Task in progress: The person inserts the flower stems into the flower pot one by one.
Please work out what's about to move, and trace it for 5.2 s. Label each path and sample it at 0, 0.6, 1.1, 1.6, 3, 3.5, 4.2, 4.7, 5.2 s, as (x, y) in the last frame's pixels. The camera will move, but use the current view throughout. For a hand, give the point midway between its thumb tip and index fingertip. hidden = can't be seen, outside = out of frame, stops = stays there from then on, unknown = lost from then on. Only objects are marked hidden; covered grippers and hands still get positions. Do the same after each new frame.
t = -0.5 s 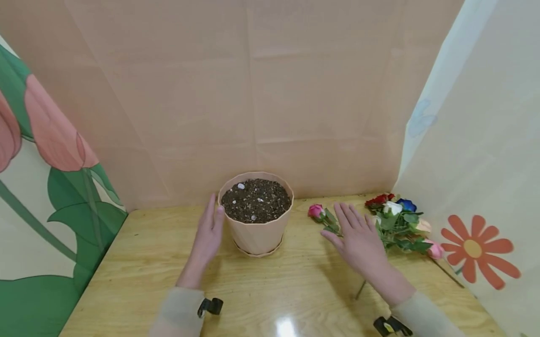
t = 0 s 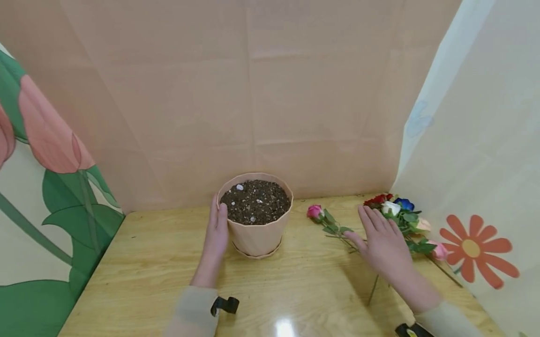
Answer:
peach rose: (423, 225) (423, 225) (423, 225) (423, 225) (408, 212) (407, 210) (405, 172) (400, 135) (370, 95)
right hand: (362, 219) (395, 222) (416, 241) (407, 254) (401, 252) (407, 246) (405, 223) (398, 197) (369, 168)

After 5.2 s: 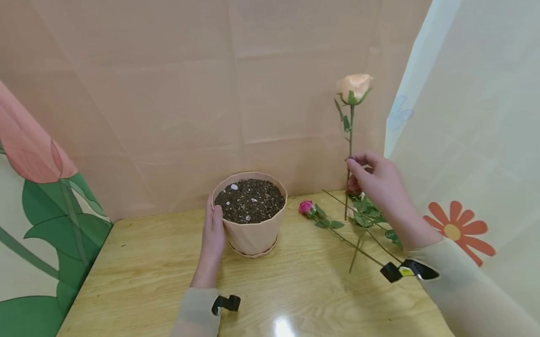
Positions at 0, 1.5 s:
peach rose: (354, 91) (279, 85)
right hand: (356, 162) (276, 151)

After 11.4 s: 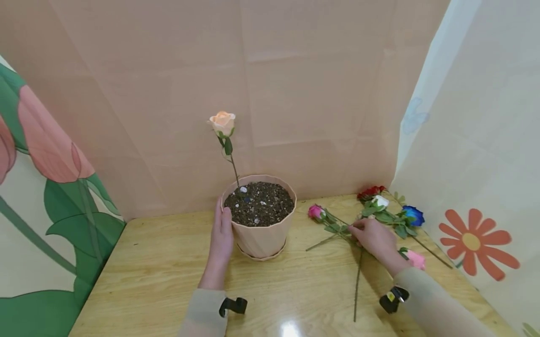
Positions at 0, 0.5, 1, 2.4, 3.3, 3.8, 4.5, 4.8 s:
light pink rose: (415, 260) (408, 240) hidden (345, 119) (316, 60) (283, 82) (259, 101) (257, 99)
right hand: (359, 229) (361, 226) (360, 211) (345, 185) (308, 145) (280, 154) (263, 160) (261, 159)

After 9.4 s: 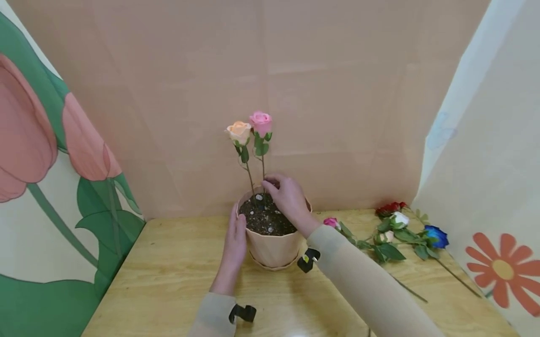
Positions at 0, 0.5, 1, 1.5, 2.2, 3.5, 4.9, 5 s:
white rose: (400, 220) (400, 220) (400, 220) (400, 220) (400, 220) (399, 220) (390, 193) (389, 190)
right hand: (272, 181) (284, 173) (317, 179) (357, 199) (378, 229) (371, 241) (376, 234) (377, 234)

